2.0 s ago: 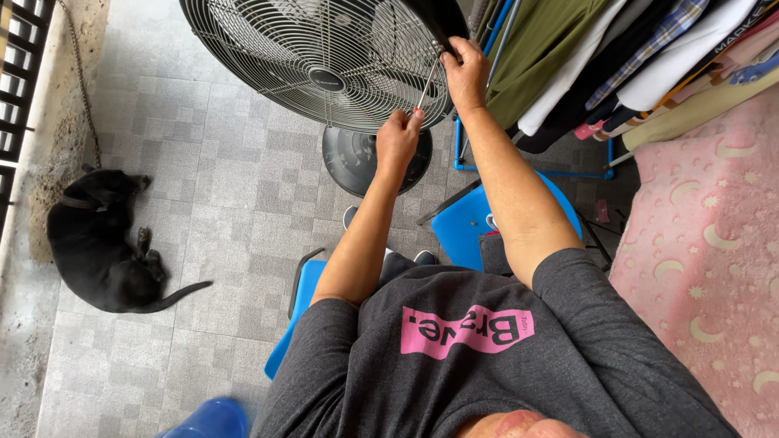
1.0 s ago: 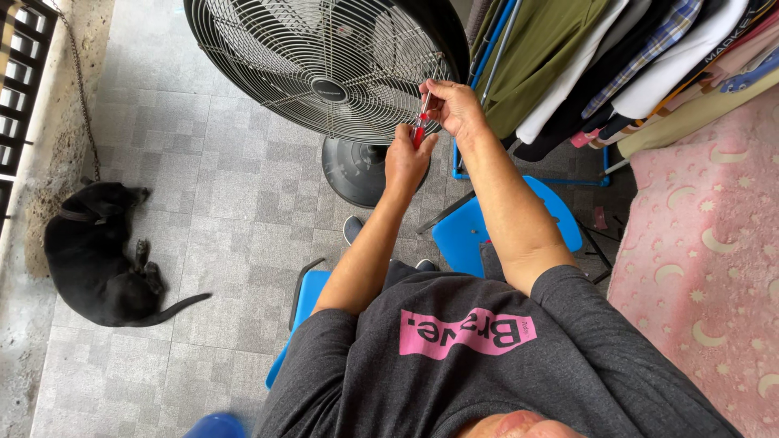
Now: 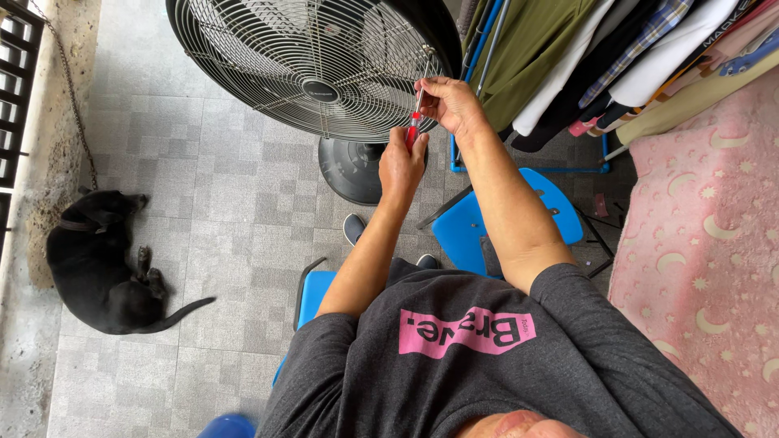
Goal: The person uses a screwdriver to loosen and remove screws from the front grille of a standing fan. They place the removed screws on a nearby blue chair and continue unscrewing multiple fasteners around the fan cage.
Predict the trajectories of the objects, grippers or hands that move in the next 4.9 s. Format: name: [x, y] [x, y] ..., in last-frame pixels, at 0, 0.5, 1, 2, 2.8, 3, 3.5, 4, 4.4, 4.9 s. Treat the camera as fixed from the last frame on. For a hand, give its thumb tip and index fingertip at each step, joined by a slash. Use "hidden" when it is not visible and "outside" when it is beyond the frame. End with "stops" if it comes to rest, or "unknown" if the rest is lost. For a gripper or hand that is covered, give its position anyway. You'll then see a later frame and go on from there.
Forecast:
red-handled screwdriver: [416, 114] [415, 115] [416, 117] [419, 124] [417, 125] [418, 124] [419, 125] stops
small metal screw with clip: [428, 50] [428, 50] [428, 50] [428, 50] [428, 50] [428, 50] [431, 58] [429, 61] [427, 62] [423, 66]
right hand: [424, 78]/[418, 84] [426, 80]/[418, 83] [427, 80]/[420, 82] [432, 72]/[422, 75] [434, 65]/[425, 69] [437, 58]/[427, 69] [434, 58]/[431, 73] [432, 59]/[427, 76] [427, 62]/[426, 74] [428, 64]/[426, 75]

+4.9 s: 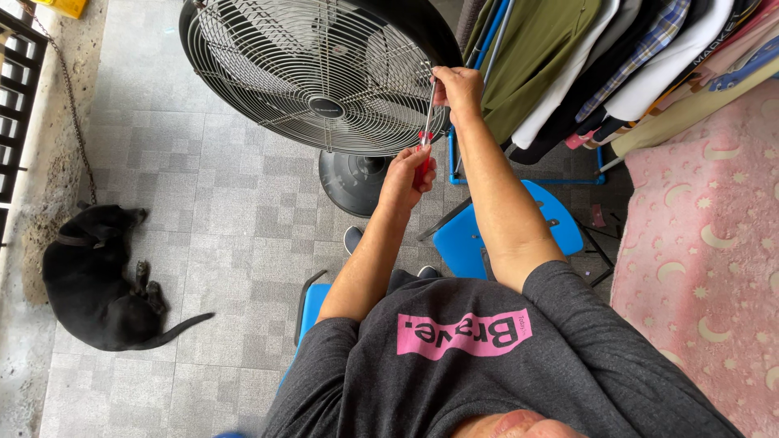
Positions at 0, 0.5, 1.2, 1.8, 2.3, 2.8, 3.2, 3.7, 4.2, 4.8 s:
red-handled screwdriver: [426, 134] [429, 133] [428, 136] [501, 154] [546, 198] [537, 203] [527, 205] [428, 187] [415, 184] [408, 173]
small metal screw with clip: [431, 69] [438, 72] [442, 67] [547, 147] [553, 229] [542, 228] stops
left hand: [423, 143]/[425, 151] [426, 140]/[431, 148] [427, 148]/[425, 154] [500, 169]/[496, 169] [553, 213]/[547, 212] [543, 217]/[538, 215] [532, 217]/[527, 216] [440, 198]/[429, 189] [417, 188]/[418, 198] [407, 177]/[406, 184]
right hand: [437, 67]/[434, 78] [445, 68]/[441, 73] [447, 71]/[444, 75] [549, 151]/[543, 153] [557, 225]/[550, 227] [540, 225]/[541, 232] [533, 228]/[539, 232] [494, 201]/[497, 205] [467, 131]/[465, 124] [460, 119]/[459, 114]

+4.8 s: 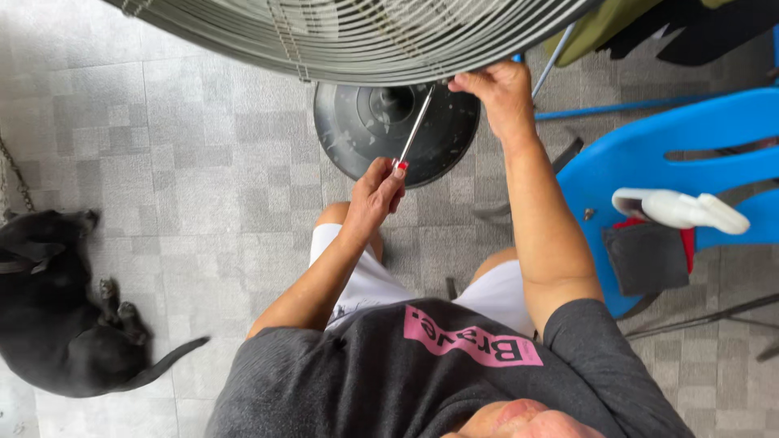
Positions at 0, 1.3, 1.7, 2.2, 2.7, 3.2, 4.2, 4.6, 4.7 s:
red-handled screwdriver: [402, 162] [413, 119] [416, 124] [415, 123] [414, 123] [415, 123] stops
left hand: [400, 168]/[402, 176] [415, 128]/[421, 135] [419, 130]/[424, 135] [417, 129]/[422, 136] [416, 129]/[422, 137] [417, 129]/[423, 135] stops
right hand: [460, 74]/[457, 67] [439, 51]/[435, 50] [439, 57]/[433, 56] [439, 53]/[431, 52] [438, 54]/[431, 52] [440, 52]/[433, 50] stops

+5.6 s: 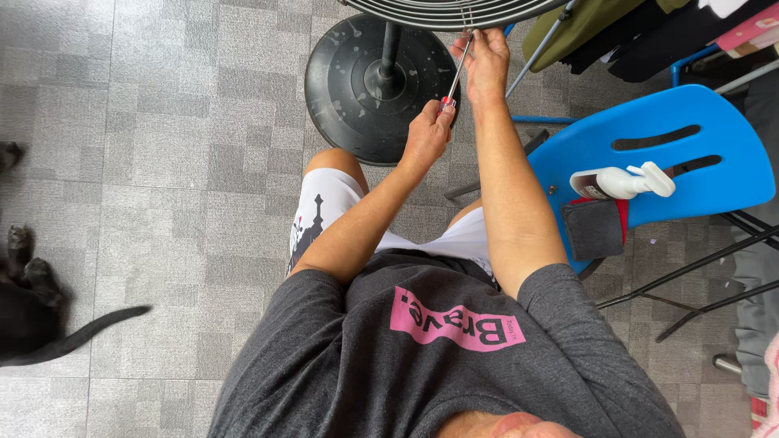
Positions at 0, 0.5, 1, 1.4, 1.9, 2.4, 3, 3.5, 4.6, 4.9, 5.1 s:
red-handled screwdriver: [449, 100] [447, 100] [440, 101] [447, 100] [448, 96] [452, 98] [443, 95] [433, 91] [431, 81] [437, 85] [445, 85]
left hand: [450, 105]/[449, 118] [444, 104]/[450, 115] [441, 100]/[444, 117] [433, 91]/[452, 116] [436, 90]/[454, 108] [441, 91]/[463, 110] [433, 89]/[447, 109] [432, 101]/[426, 102] [435, 94]/[424, 87] [445, 88]/[433, 91] [442, 84]/[449, 101]
right hand: [478, 31]/[472, 26] [471, 30]/[466, 25] [469, 33]/[465, 29] [467, 34]/[461, 32] [467, 33]/[462, 30] [473, 28]/[471, 21] [472, 27]/[468, 23] [471, 29]/[466, 25] [483, 19]/[471, 20] stops

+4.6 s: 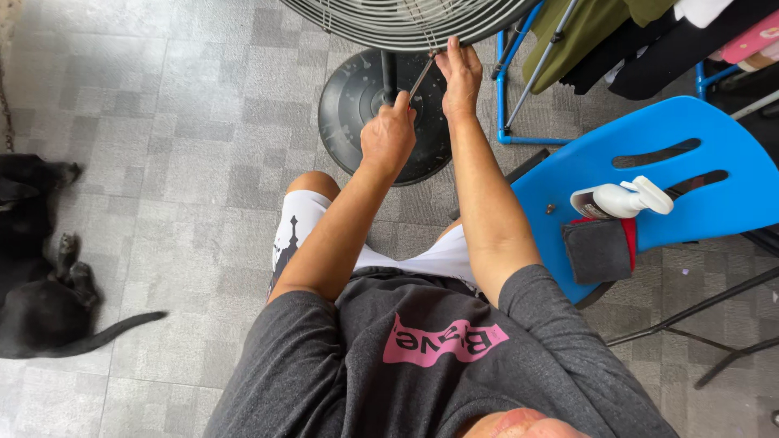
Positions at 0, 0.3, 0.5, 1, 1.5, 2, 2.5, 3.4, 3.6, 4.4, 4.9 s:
red-handled screwdriver: [408, 100] [415, 103] [421, 103] [419, 105] [417, 104] [418, 104] [418, 108] [414, 109] [416, 105] [427, 107] [419, 107]
left hand: [413, 111]/[402, 106] [422, 105]/[412, 109] [418, 102]/[427, 117] [421, 104]/[426, 119] [410, 100]/[421, 115] [418, 100]/[423, 116] [416, 102]/[422, 116] [406, 105]/[419, 121] [415, 108]/[412, 118] [420, 104]/[438, 120] [418, 107]/[422, 120]
right hand: [455, 41]/[445, 42] [458, 40]/[449, 41] [459, 39]/[449, 38] [440, 48]/[434, 41] [437, 50]/[434, 42] [440, 54]/[435, 53] [433, 54]/[425, 57] [441, 48]/[433, 50] stops

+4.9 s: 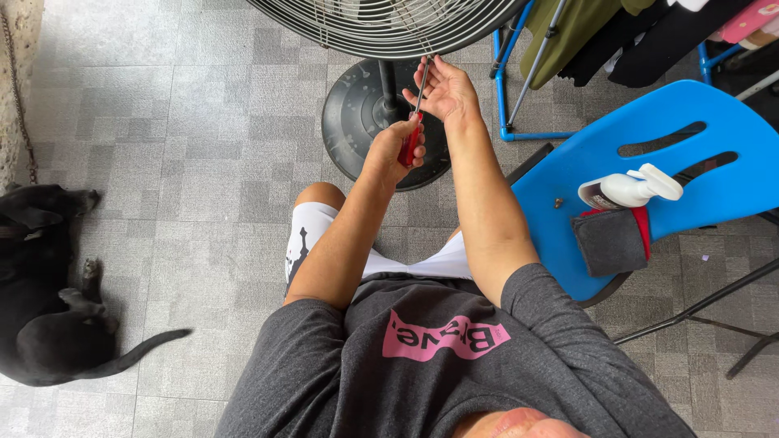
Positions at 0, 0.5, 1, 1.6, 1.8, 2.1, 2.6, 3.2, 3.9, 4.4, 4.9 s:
red-handled screwdriver: [415, 116] [419, 119] [419, 120] [415, 121] [413, 125] [425, 139] [558, 156] [578, 183] [577, 176] [480, 114] [379, 64]
small metal screw with clip: [430, 57] [430, 61] [433, 65] [435, 65] [435, 65] [484, 74] [618, 184] [641, 199] [637, 190] [619, 178] [598, 165]
left hand: [413, 115]/[418, 128] [412, 117]/[424, 134] [422, 124]/[418, 134] [419, 127]/[414, 134] [417, 132]/[410, 136] [428, 148]/[422, 146] [556, 164]/[553, 159] [577, 192]/[570, 186] [575, 185]/[568, 180] [479, 121]/[473, 112] [383, 74]/[371, 72]
right hand: [436, 55]/[427, 60] [430, 57]/[428, 67] [439, 61]/[433, 66] [441, 64]/[432, 64] [442, 67]/[434, 66] [479, 82]/[471, 78] [590, 190]/[591, 185] [611, 203]/[615, 200] [610, 200]/[616, 190] [612, 128]/[618, 119] [431, 39]/[429, 44]

